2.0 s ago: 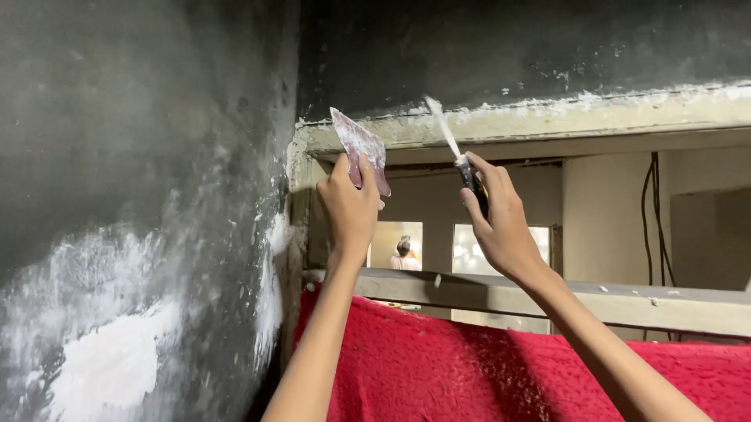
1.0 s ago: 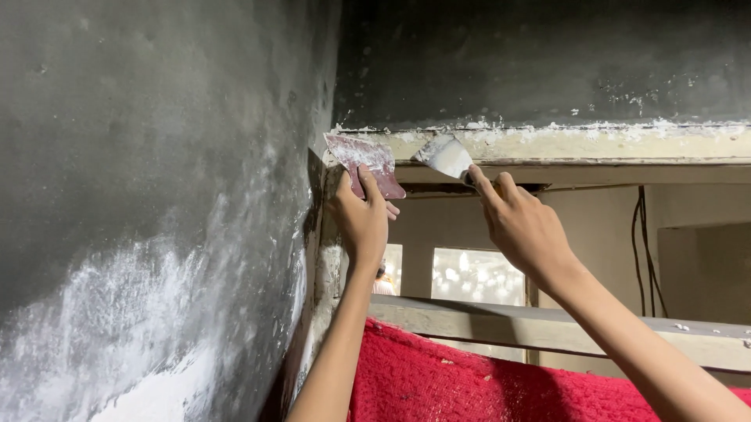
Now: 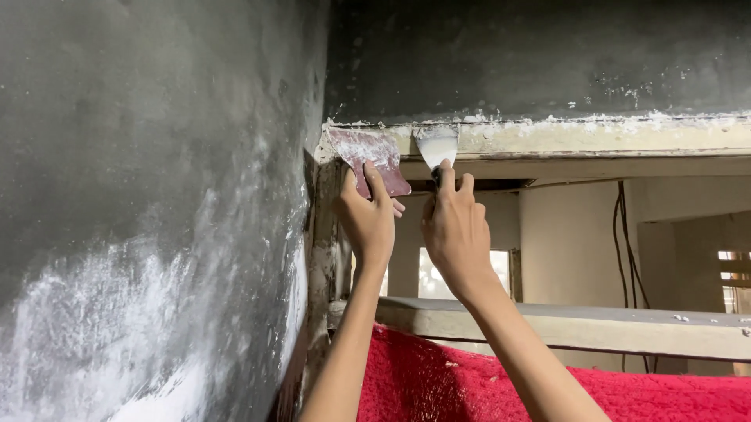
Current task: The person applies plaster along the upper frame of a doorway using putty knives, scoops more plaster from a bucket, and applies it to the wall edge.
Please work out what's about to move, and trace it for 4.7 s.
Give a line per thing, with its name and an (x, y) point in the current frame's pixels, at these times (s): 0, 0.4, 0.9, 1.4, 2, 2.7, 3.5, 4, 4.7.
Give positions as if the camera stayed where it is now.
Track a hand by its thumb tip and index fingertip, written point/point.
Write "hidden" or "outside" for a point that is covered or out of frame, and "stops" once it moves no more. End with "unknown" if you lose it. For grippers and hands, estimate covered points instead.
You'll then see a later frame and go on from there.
maroon plastic scraper: (371, 159) (416, 159) (408, 156) (398, 146) (397, 140) (389, 143) (381, 143) (381, 150) (385, 155)
putty knife with black and yellow handle: (440, 168) (444, 177) (438, 175) (459, 185) (444, 147) (419, 138) (401, 135) (408, 141) (410, 147)
left hand: (374, 162)/(383, 178) (405, 156)/(412, 175) (395, 153)/(407, 169) (387, 142)/(393, 157) (391, 137)/(399, 154) (397, 142)/(404, 150) (391, 138)/(399, 150) (385, 141)/(393, 151) (384, 150)/(395, 158)
right hand: (433, 201)/(449, 160) (437, 207)/(451, 162) (425, 202)/(442, 168) (453, 218)/(466, 184) (457, 162)/(463, 161) (425, 159)/(445, 174) (414, 142)/(436, 158) (421, 152)/(440, 167) (413, 158)/(433, 169)

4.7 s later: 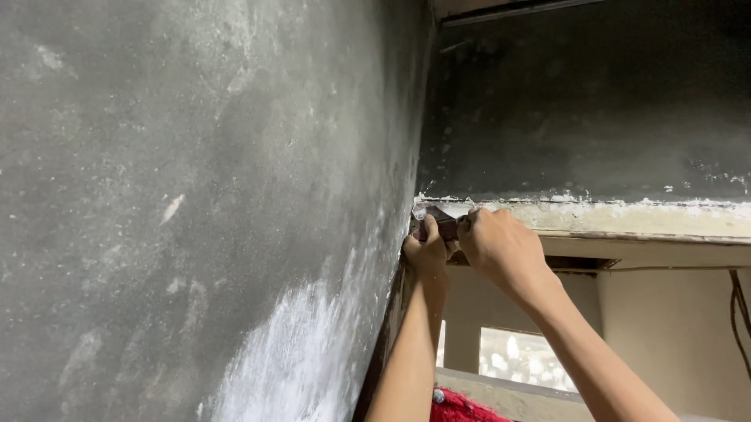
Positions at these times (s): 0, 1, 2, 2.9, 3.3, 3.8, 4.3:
maroon plastic scraper: (432, 220) (447, 239) outside hidden hidden hidden hidden
putty knife with black and yellow handle: (462, 216) (466, 223) outside hidden hidden hidden hidden
left hand: (432, 215)/(441, 225) (444, 242)/(455, 255) outside unknown
right hand: (464, 226)/(482, 240) (475, 233)/(494, 251) outside unknown

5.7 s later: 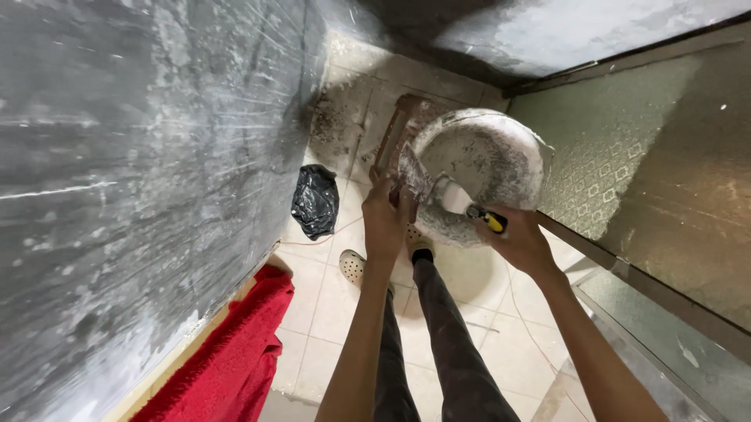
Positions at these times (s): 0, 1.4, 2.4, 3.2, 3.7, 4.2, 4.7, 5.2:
maroon plastic scraper: (411, 178) (191, 396) hidden hidden hidden hidden hidden hidden
putty knife with black and yellow handle: (469, 207) (285, 332) hidden hidden hidden hidden hidden hidden
left hand: (406, 185)/(400, 182) (195, 416)/(209, 404) unknown
right hand: (476, 224)/(478, 211) (314, 368)/(301, 337) unknown

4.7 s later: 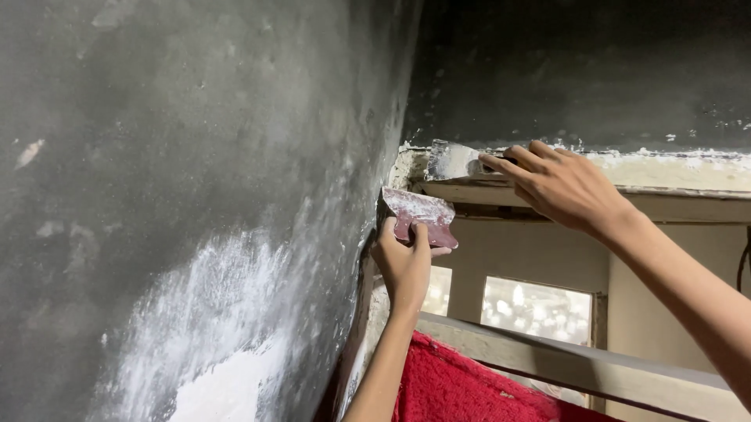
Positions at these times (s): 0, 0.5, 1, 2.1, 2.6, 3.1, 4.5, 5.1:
maroon plastic scraper: (420, 218) (422, 226) (433, 223) (452, 224) (460, 247) outside hidden hidden
putty knife with black and yellow handle: (476, 163) (487, 168) (497, 157) (496, 175) (525, 223) outside hidden hidden
left hand: (421, 221)/(413, 221) (420, 230)/(407, 222) (433, 226)/(416, 218) (453, 229)/(427, 226) (455, 257)/(433, 253) outside unknown
right hand: (513, 189)/(486, 148) (523, 180)/(490, 155) (516, 193)/(501, 150) (499, 220)/(505, 170) (539, 267)/(539, 214) outside unknown

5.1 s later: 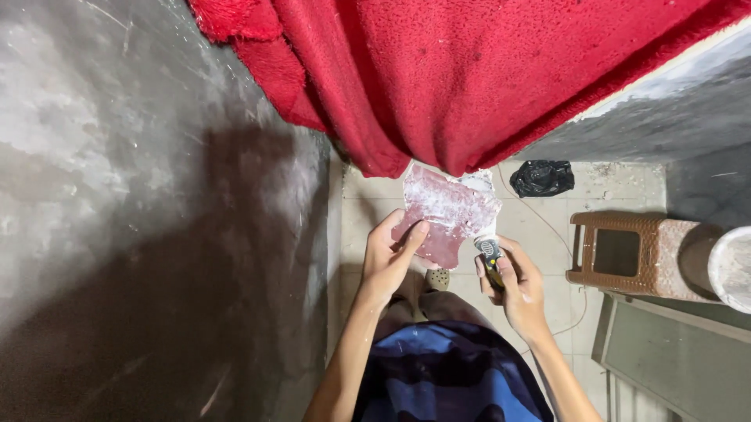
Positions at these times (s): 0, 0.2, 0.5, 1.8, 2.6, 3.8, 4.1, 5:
maroon plastic scraper: (444, 213) (447, 217) (446, 222) (431, 230) (420, 215) hidden hidden hidden
putty knife with black and yellow handle: (486, 240) (492, 254) (493, 260) (526, 250) (447, 248) hidden hidden hidden
left hand: (426, 225)/(427, 224) (423, 227)/(429, 220) (424, 232)/(430, 223) (415, 244)/(416, 241) (416, 245)/(412, 234) unknown
right hand: (501, 257)/(487, 239) (508, 268)/(490, 251) (498, 272)/(492, 248) (520, 270)/(525, 251) (443, 267)/(445, 248) unknown

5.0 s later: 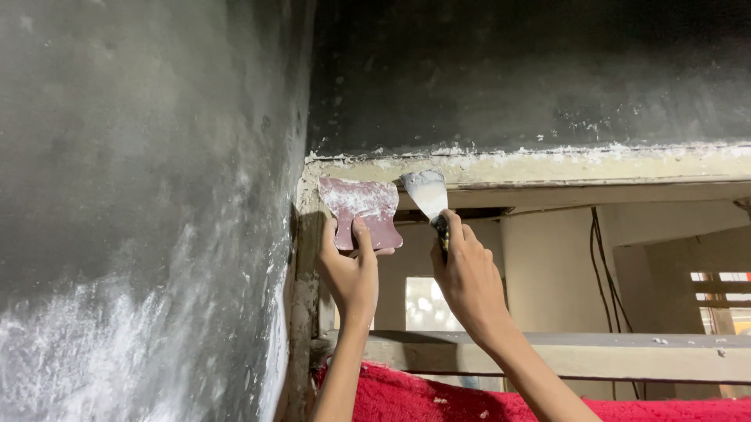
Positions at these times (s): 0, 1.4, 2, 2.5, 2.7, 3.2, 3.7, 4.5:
maroon plastic scraper: (360, 211) (413, 195) (408, 178) (408, 176) (397, 180) (396, 174) (398, 171) (397, 179)
putty knife with black and yellow handle: (437, 217) (427, 227) (427, 231) (452, 207) (437, 193) (430, 195) stops
left hand: (362, 221)/(350, 215) (402, 193)/(404, 201) (399, 179)/(399, 185) (405, 184)/(400, 193) (407, 186)/(399, 195) (407, 187)/(399, 199) (415, 184)/(410, 200) (417, 196)/(411, 207)
right hand: (437, 246)/(447, 214) (423, 232)/(433, 224) (420, 250)/(425, 233) (464, 216)/(478, 216) (436, 206)/(452, 207) (429, 219)/(456, 191) (427, 217)/(444, 189) (432, 220)/(450, 191)

